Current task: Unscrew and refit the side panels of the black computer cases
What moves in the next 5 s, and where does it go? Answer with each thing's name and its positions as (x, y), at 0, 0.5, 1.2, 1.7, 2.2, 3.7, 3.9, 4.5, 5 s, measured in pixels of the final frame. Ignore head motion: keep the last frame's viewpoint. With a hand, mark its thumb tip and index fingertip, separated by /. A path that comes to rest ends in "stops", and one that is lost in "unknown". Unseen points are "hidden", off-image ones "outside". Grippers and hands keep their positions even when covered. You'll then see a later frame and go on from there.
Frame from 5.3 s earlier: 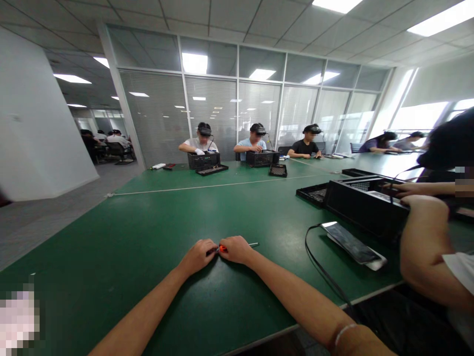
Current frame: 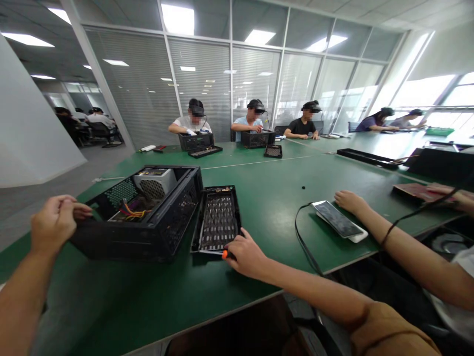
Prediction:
orange-handled screwdriver: (225, 255) (190, 290) (262, 197) (245, 175) (237, 175) (236, 176) (235, 175) (235, 175) (239, 206)
black computer case with mesh vents: (155, 214) (136, 209) stops
black perforated case panel: (217, 220) (206, 229) (210, 234) (209, 236) (209, 238) (210, 238) (210, 237) (210, 239) (207, 231)
right hand: (226, 259)/(229, 255) (193, 298)/(198, 285) (263, 201)/(260, 197) (248, 177)/(244, 173) (238, 177)/(234, 174) (231, 177)/(234, 174) (230, 176)/(232, 174) (231, 176)/(233, 174) (238, 210)/(233, 207)

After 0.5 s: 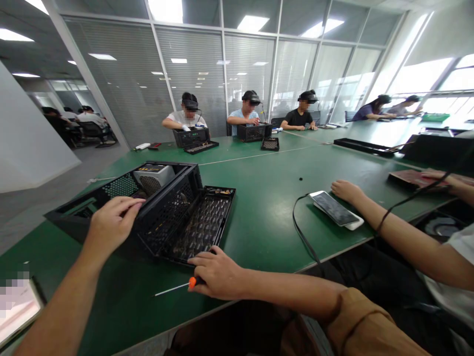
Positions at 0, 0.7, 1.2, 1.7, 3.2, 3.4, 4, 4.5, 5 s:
orange-handled screwdriver: (191, 284) (259, 190) (242, 169) (234, 169) (233, 171) (231, 169) (232, 169) (236, 200) (226, 257)
black perforated case panel: (204, 224) (209, 228) (209, 230) (209, 232) (210, 231) (210, 231) (210, 232) (206, 225) (204, 229)
left hand: (134, 206)/(140, 201) (227, 189)/(227, 187) (232, 189)/(233, 191) (231, 190)/(232, 192) (231, 189)/(233, 191) (231, 189)/(233, 191) (231, 190)/(233, 191) (219, 190)/(222, 190) (104, 215)/(104, 208)
right hand: (194, 291)/(199, 279) (260, 194)/(257, 190) (245, 171)/(241, 167) (235, 171)/(231, 168) (228, 171)/(231, 168) (227, 170)/(229, 168) (228, 170)/(229, 168) (236, 204)/(230, 202) (205, 275)/(216, 250)

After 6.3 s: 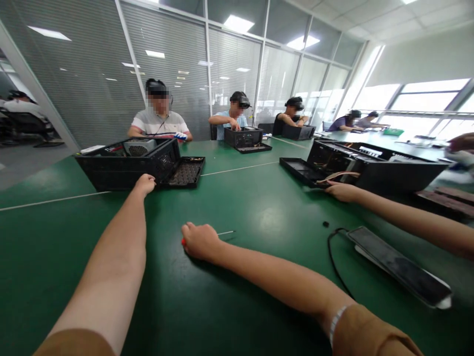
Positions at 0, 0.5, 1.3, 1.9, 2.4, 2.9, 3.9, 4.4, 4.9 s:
orange-handled screwdriver: (199, 238) (221, 316) (245, 342) (244, 347) (245, 344) stops
black computer case with mesh vents: (130, 164) (83, 146) stops
left hand: (155, 179)/(155, 182) (178, 229)/(178, 227) outside/(187, 346) outside outside/(188, 353) outside/(187, 353) outside/(188, 355) outside outside
right hand: (183, 240)/(187, 233) (197, 335)/(204, 312) outside/(227, 342) outside/(226, 344) outside/(225, 344) outside/(227, 342) outside/(223, 338) outside/(225, 344) outside/(225, 343)

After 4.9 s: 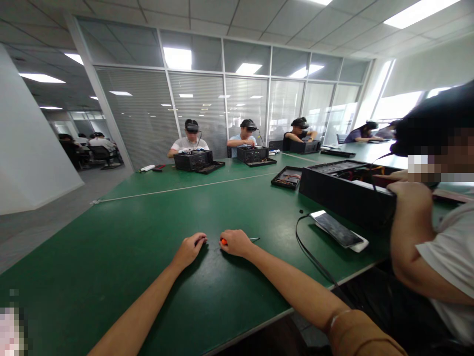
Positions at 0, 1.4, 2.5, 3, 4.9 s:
orange-handled screwdriver: (231, 241) (230, 241) (226, 244) (224, 254) (255, 191)
black computer case with orange cable: (348, 192) (348, 192) (348, 192) (348, 192) (181, 217)
black solid case panel: (287, 178) (287, 178) hidden hidden (237, 177)
left hand: (205, 239)/(208, 239) (206, 243)/(209, 244) (212, 249)/(216, 246) (242, 199)/(241, 188) (168, 245)/(171, 230)
right hand: (222, 245)/(223, 242) (222, 245)/(222, 241) (217, 249)/(219, 245) (216, 263)/(217, 257) (249, 193)/(249, 192)

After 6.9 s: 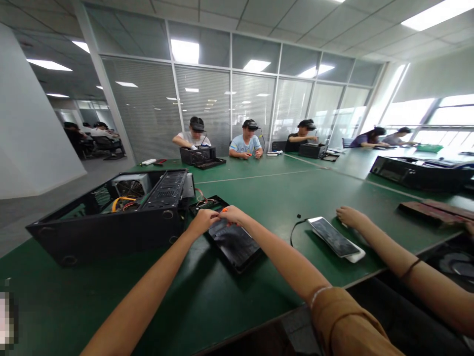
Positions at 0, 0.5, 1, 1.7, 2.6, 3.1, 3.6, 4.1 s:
orange-handled screwdriver: (226, 214) (246, 216) (232, 181) (225, 181) (223, 178) stops
left hand: (220, 219)/(221, 219) (220, 199)/(221, 199) stops
right hand: (220, 218)/(221, 220) (239, 218)/(240, 217) (230, 175)/(231, 182) (223, 173)/(224, 181) (219, 176)/(221, 175) (217, 178)/(219, 176) stops

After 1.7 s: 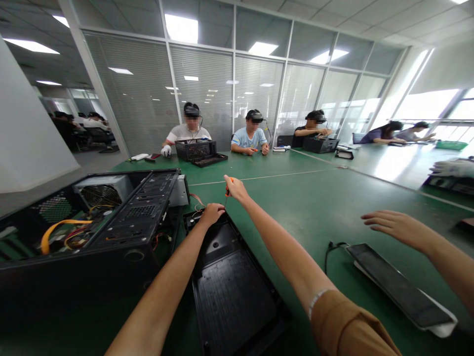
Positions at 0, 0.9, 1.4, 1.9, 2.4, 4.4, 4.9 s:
orange-handled screwdriver: (229, 189) (226, 185) (223, 187) (222, 185) (222, 187) (233, 279) (232, 278)
black solid case panel: (233, 282) (234, 283) (233, 284) (234, 284) (233, 285) (222, 180) (222, 180)
right hand: (226, 178)/(227, 189) (220, 183)/(223, 180) (218, 185)/(220, 182) (217, 184)/(222, 185) (216, 185)/(220, 187) (216, 288)/(221, 273) (216, 286)/(219, 273)

